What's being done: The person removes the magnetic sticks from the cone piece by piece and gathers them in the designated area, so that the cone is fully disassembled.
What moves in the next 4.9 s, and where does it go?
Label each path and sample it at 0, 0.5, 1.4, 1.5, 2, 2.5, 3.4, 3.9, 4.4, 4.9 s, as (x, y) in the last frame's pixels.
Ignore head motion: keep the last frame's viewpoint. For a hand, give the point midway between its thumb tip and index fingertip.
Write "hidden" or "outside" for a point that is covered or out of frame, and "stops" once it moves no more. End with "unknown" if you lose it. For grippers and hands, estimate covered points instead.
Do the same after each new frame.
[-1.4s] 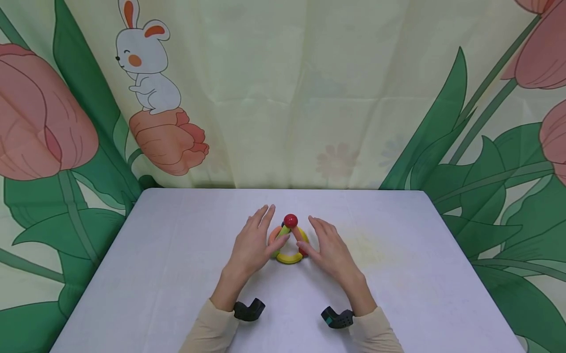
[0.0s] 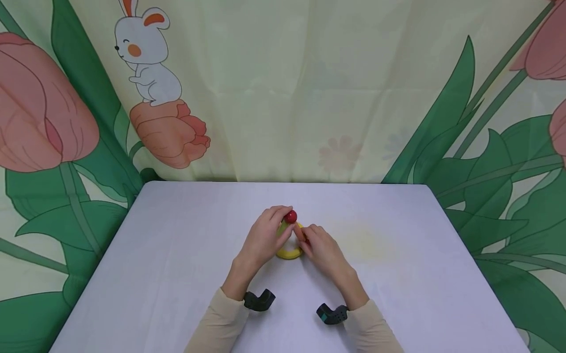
red magnetic ball: (290, 217) (288, 220) (287, 220) (287, 220) (286, 220) (283, 219) (261, 209) (250, 206) (234, 208) (234, 214)
left hand: (295, 220) (296, 219) (294, 222) (294, 222) (293, 222) (291, 220) (268, 208) (255, 208) (240, 207) (239, 214)

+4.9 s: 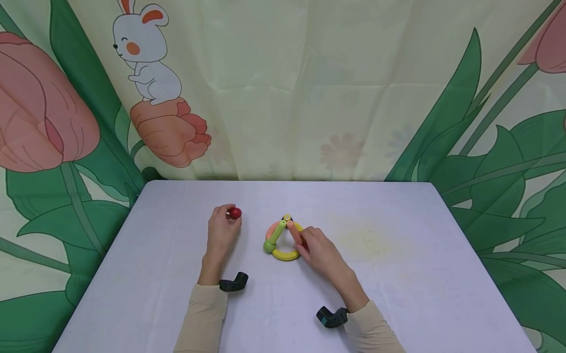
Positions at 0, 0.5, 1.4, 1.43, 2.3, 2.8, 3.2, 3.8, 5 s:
left hand: (240, 213) (240, 216) (240, 216) (240, 216) (246, 208) (264, 209) (277, 225) (284, 233) (275, 230)
right hand: (300, 246) (300, 246) (300, 246) (300, 246) (300, 239) (297, 235) (296, 234) (297, 234) (305, 227)

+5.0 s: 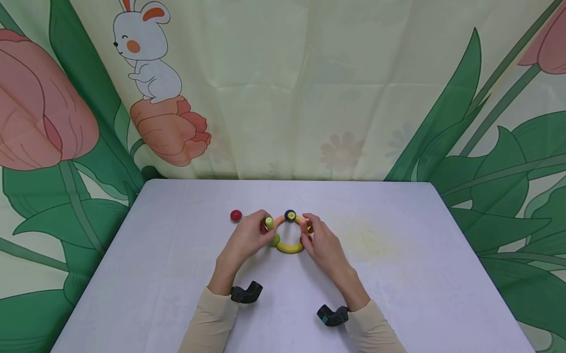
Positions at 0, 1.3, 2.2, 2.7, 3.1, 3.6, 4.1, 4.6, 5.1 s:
straight pink magnetic stick: (303, 227) (322, 238) (319, 243) stops
straight green magnetic stick: (270, 226) (259, 239) (261, 242) (256, 245) (251, 247) (246, 249) (246, 249) (246, 249) hidden
straight yellow magnetic stick: (291, 216) (290, 213) (290, 215) (290, 215) (290, 215) (291, 221) (292, 224) (290, 226) (291, 230)
left hand: (275, 229) (264, 241) (266, 245) (275, 234) (291, 221) (297, 230) (301, 241) (298, 244) (289, 236)
right hand: (306, 226) (324, 240) (319, 247) (319, 245) (318, 244) (318, 245) stops

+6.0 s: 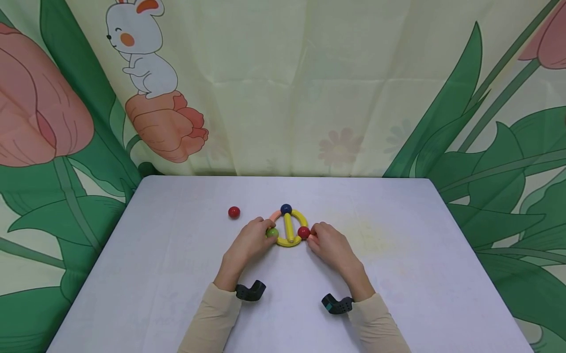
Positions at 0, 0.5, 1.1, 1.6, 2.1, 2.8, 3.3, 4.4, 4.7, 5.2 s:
straight pink magnetic stick: (313, 238) (314, 238) (316, 236) (319, 237) (321, 238) (322, 230) (324, 214) (327, 195) stops
right hand: (313, 240) (313, 239) (316, 238) (319, 238) (321, 240) (323, 232) (327, 215) (334, 193) (335, 192) (327, 194)

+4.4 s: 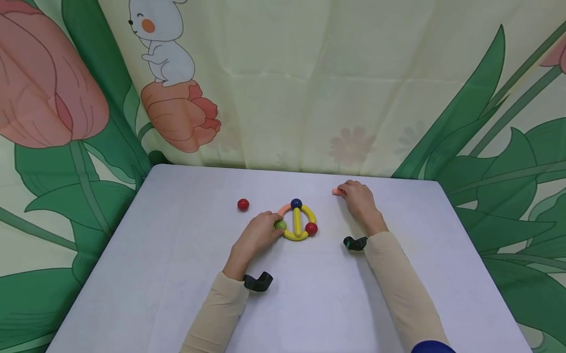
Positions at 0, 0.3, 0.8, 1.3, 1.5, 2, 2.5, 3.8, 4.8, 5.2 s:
right hand: (344, 191) (344, 190) (337, 192) (324, 201) (319, 203) (309, 208) (302, 219) (298, 224) (298, 228) (300, 229)

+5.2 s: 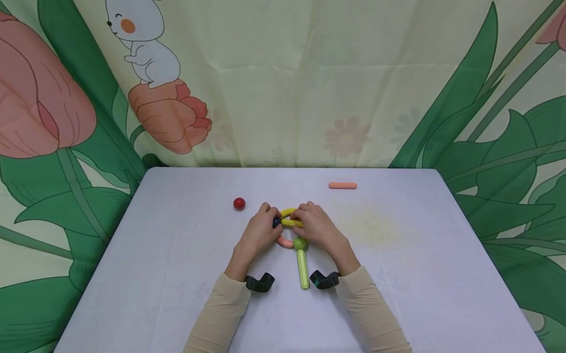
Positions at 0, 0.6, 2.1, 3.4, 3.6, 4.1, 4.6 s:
straight yellow magnetic stick: (294, 223) (298, 218) (329, 200) (339, 194) stops
right hand: (296, 225) (300, 220) (332, 201) (343, 195) stops

